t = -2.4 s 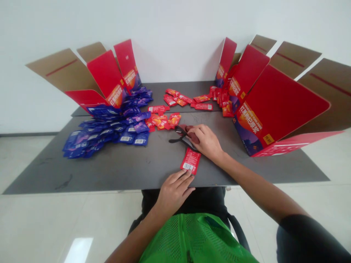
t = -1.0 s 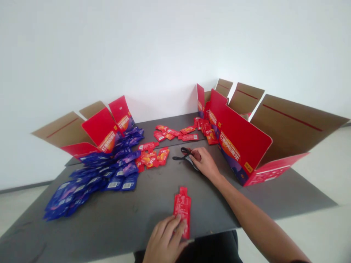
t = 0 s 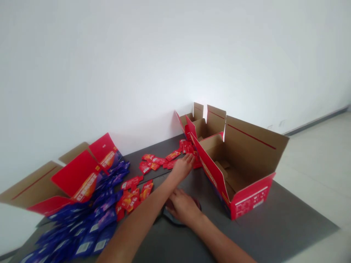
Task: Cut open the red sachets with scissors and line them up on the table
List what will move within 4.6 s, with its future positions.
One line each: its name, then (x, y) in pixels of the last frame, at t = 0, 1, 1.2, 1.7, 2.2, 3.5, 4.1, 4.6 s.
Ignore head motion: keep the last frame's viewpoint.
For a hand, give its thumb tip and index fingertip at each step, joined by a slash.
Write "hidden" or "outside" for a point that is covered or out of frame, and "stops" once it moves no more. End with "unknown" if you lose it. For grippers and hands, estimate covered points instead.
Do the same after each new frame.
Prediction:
grey and brown cloth with black trim: (174, 211) (166, 221) (164, 226) (166, 224) (175, 212) (145, 231) stops
red sachet: (146, 190) (146, 190) (146, 190) (149, 194) (153, 253) outside stops
left hand: (191, 161)/(195, 159) (163, 177)/(164, 174) (141, 196)/(142, 193) (150, 210)/(152, 206) outside outside outside outside
right hand: (168, 205)/(165, 195) (163, 220)/(162, 213) (160, 224)/(159, 219) (161, 223)/(161, 218) (165, 217)/(170, 210) (144, 235)/(144, 229) (143, 227)/(141, 224) (145, 229)/(142, 228)

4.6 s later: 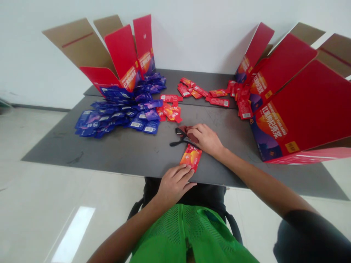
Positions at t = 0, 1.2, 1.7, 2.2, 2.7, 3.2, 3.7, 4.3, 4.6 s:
grey and brown cloth with black trim: (190, 136) (187, 141) (208, 124) (207, 127) (200, 145) (204, 148) (201, 145) (208, 143) (209, 143)
red sachet: (191, 158) (190, 161) (192, 155) (195, 161) (229, 132) (250, 114) (241, 122) stops
left hand: (196, 184)/(194, 172) (196, 184)/(195, 172) (193, 180)/(195, 166) (180, 172)/(192, 162) (247, 108)/(252, 106) (251, 115)/(248, 115) (240, 116)/(237, 114) (174, 125)/(170, 119) (181, 124)/(178, 114)
right hand: (191, 136)/(187, 134) (188, 142)/(184, 140) (207, 124)/(207, 120) (205, 126)/(206, 123) (197, 140)/(195, 134) (198, 142)/(195, 134) (198, 145)/(194, 134) (203, 142)/(202, 137) (203, 142)/(203, 137)

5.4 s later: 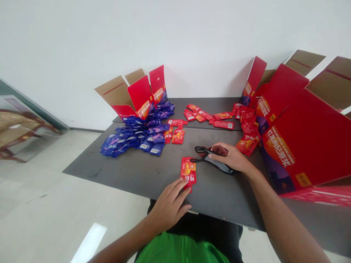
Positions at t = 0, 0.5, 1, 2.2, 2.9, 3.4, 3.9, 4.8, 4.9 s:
grey and brown cloth with black trim: (219, 158) (183, 174) (185, 159) (178, 160) (176, 163) (184, 152) (207, 160) (214, 162) (213, 162)
red sachet: (188, 171) (187, 191) (187, 180) (186, 181) (187, 182) (187, 177) (187, 184) (186, 179) (187, 179)
left hand: (190, 206)/(191, 190) (188, 211)/(190, 198) (186, 209)/(189, 199) (186, 208)/(189, 199) (186, 208)/(189, 199) (186, 209)/(189, 200) (182, 209)/(188, 202) (175, 185)/(174, 175) (177, 188)/(178, 182)
right hand: (210, 157)/(211, 152) (183, 176)/(183, 170) (182, 160)/(182, 155) (181, 159)/(179, 156) (182, 163)/(178, 159) (187, 151)/(183, 150) (210, 157)/(211, 152) (215, 159)/(218, 156) (214, 162)/(217, 156)

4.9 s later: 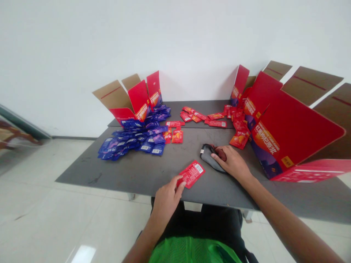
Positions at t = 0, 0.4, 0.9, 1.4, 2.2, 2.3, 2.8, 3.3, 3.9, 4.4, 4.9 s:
grey and brown cloth with black trim: (213, 156) (213, 153) (179, 175) (173, 174) (173, 181) (174, 176) (184, 153) (182, 161) (202, 144) (202, 145) (204, 151)
red sachet: (191, 174) (192, 175) (187, 186) (184, 188) (194, 168) (187, 180) (190, 177) (189, 179) (192, 176) (191, 186) (226, 135)
left hand: (182, 183)/(182, 179) (189, 203)/(189, 192) (186, 204)/(190, 196) (186, 202)/(190, 196) (186, 202)/(190, 198) (186, 202)/(190, 196) (186, 202)/(190, 195) (186, 201)/(190, 195) (187, 200)/(192, 189) (180, 203)/(187, 200) (220, 130)/(212, 133)
right hand: (213, 156)/(215, 151) (216, 159)/(215, 150) (186, 179)/(180, 173) (181, 181)/(178, 170) (178, 184)/(175, 179) (180, 181)/(177, 176) (187, 160)/(185, 152) (186, 166)/(185, 159) (202, 148)/(202, 144) (203, 148)/(204, 146) (202, 151)/(202, 146)

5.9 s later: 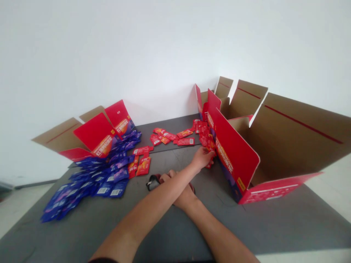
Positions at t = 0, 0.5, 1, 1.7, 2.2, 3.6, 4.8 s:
grey and brown cloth with black trim: (156, 182) (157, 182) (155, 183) (157, 190) (169, 175) (151, 187) (148, 185)
red sachet: (144, 166) (144, 166) (144, 166) (147, 168) (154, 211) (152, 217) (151, 218)
left hand: (216, 152)/(213, 154) (213, 167)/(209, 159) (191, 164)/(194, 164) (152, 178)/(154, 174) (154, 239)/(156, 224) outside/(151, 244) outside/(151, 244)
right hand: (161, 188)/(159, 184) (163, 187)/(163, 183) (165, 187)/(162, 179) (159, 195)/(157, 189) (166, 178)/(168, 174) (155, 190)/(154, 183) (152, 188)/(151, 180)

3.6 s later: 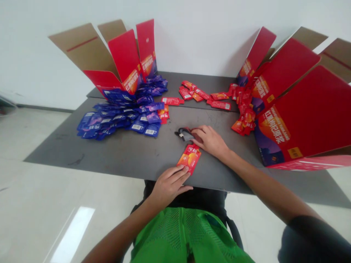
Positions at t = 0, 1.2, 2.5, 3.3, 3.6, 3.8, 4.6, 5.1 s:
grey and brown cloth with black trim: (188, 136) (186, 133) (210, 125) (208, 125) (177, 162) (184, 136) (187, 132) (183, 128)
red sachet: (189, 159) (189, 159) (191, 150) (193, 156) (192, 146) (192, 156) stops
left hand: (193, 188)/(191, 175) (192, 187)/(192, 175) (190, 160)/(192, 150) (196, 185)/(195, 174) (198, 191)/(195, 176) (197, 189)/(195, 176) stops
right hand: (193, 140)/(191, 133) (191, 137)/(189, 131) (211, 128)/(210, 124) (208, 128)/(208, 122) (183, 165)/(180, 158) (190, 142)/(189, 135) (190, 138)/(188, 129) (188, 132)/(185, 125)

